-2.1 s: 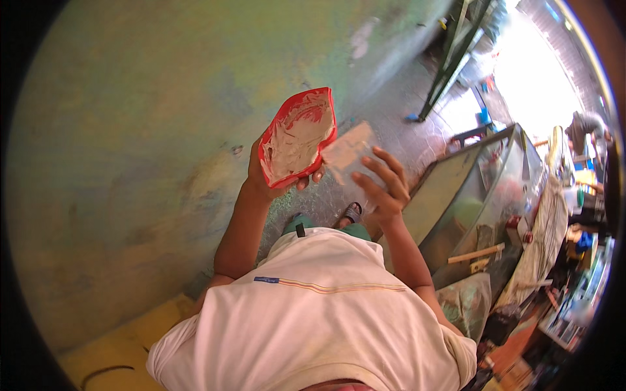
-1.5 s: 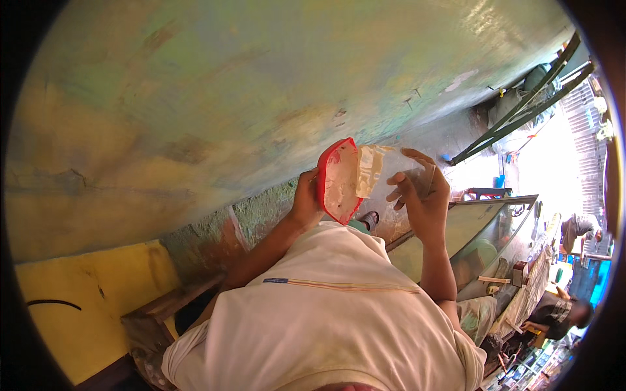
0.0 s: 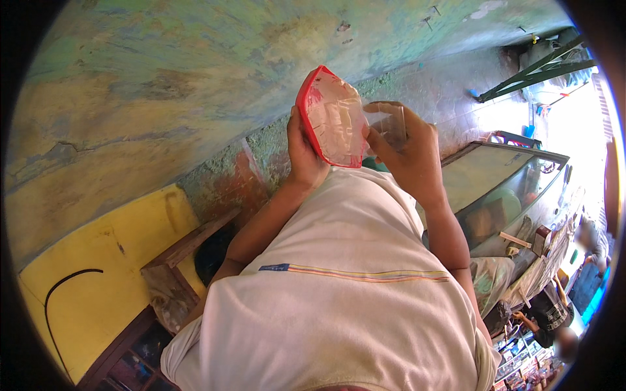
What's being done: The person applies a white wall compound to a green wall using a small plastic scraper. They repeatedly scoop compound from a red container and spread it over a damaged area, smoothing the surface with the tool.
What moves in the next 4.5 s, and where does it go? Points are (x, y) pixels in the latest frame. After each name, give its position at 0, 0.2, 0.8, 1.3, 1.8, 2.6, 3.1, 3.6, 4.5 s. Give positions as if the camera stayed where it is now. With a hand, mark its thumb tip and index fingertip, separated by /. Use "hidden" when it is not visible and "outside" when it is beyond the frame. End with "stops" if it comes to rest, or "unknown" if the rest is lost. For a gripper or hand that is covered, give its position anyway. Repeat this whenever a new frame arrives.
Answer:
red plastic compound container: (330, 117) (325, 118) (325, 119) (324, 116) (319, 108) (288, 98) (280, 86) (280, 103) (272, 108)
clear plastic scraper: (364, 124) (355, 124) (351, 121) (354, 124) (347, 115) (330, 93) (330, 108) (338, 50) (331, 32)
left hand: (290, 108)/(324, 92) (287, 110)/(320, 93) (284, 110)/(319, 93) (282, 108)/(314, 90) (275, 105)/(305, 85) (254, 85)/(293, 74) (268, 84)/(302, 72) (275, 88)/(306, 96) (267, 101)/(295, 107)
right hand: (370, 130)/(371, 111) (360, 130)/(362, 111) (359, 126)/(356, 105) (365, 126)/(360, 110) (355, 121)/(345, 104) (336, 90)/(336, 74) (340, 109)/(343, 96) (332, 56)/(343, 48) (319, 47)/(330, 33)

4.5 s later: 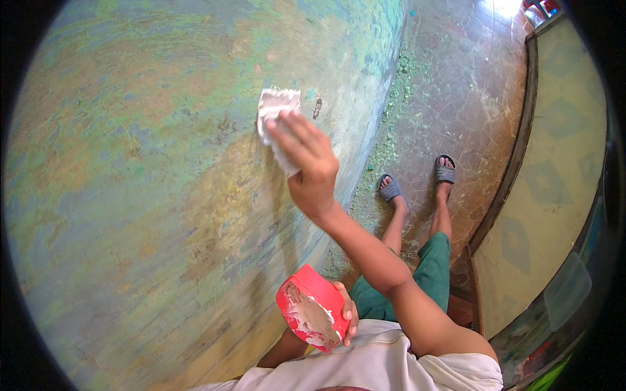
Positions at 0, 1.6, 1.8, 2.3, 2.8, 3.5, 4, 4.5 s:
red plastic compound container: (313, 308) (312, 313) (313, 310) (313, 311) (310, 308) (385, 191) (372, 173) (352, 167)
clear plastic scraper: (283, 129) (311, 129) (310, 141) (334, 132) (342, 122) (440, 196) (424, 203) (416, 176)
left hand: (302, 298)/(340, 282) (302, 297)/(337, 286) (302, 295)/(337, 284) (302, 294)/(337, 284) (302, 291)/(337, 284) (338, 207)/(353, 161) (397, 203)/(313, 169) (341, 207)/(309, 156)
right hand: (295, 162)/(281, 137) (312, 163)/(291, 134) (320, 143)/(320, 116) (327, 139)/(332, 121) (337, 137)/(337, 118) (436, 222)/(442, 199) (433, 216)/(434, 191) (410, 192)/(410, 173)

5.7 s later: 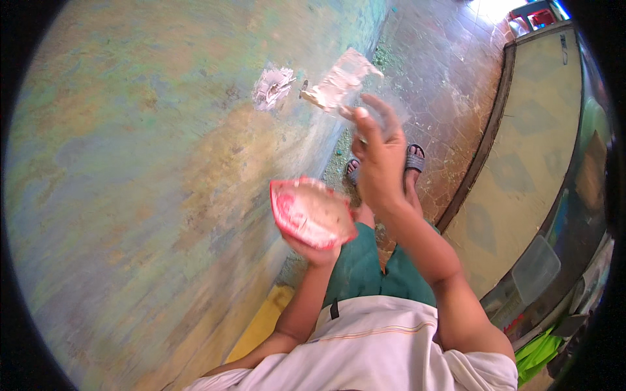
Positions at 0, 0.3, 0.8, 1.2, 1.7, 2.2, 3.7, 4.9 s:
red plastic compound container: (312, 213) (291, 255) (291, 260) (293, 263) (292, 264) (290, 262) (286, 263) (285, 263)
clear plastic scraper: (356, 95) (309, 113) (291, 146) (298, 133) (268, 116) (274, 137) (270, 107) (300, 124)
left hand: (282, 228)/(294, 185) (258, 256)/(284, 218) (262, 252)/(288, 220) (265, 251)/(288, 222) (267, 252)/(288, 222) (268, 251)/(288, 222) (265, 253)/(282, 223) (263, 253)/(284, 223)
right hand: (360, 114)/(360, 102) (298, 125)/(302, 113) (289, 149)/(294, 131) (287, 141)/(291, 120) (285, 133)/(284, 107) (286, 146)/(283, 118) (287, 134)/(277, 107) (304, 142)/(299, 117)

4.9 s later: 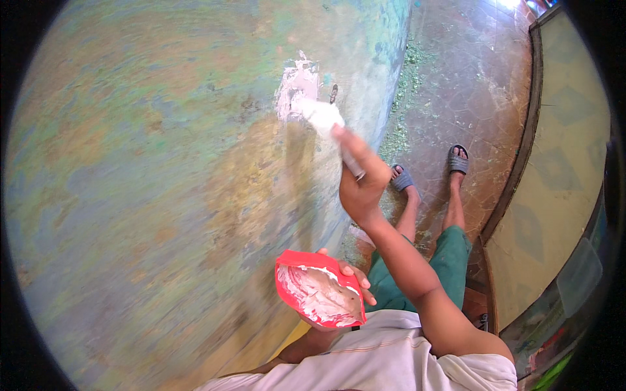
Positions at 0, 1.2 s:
clear plastic scraper: (331, 132) (322, 98)
right hand: (337, 152)/(327, 123) (319, 114)/(318, 83)

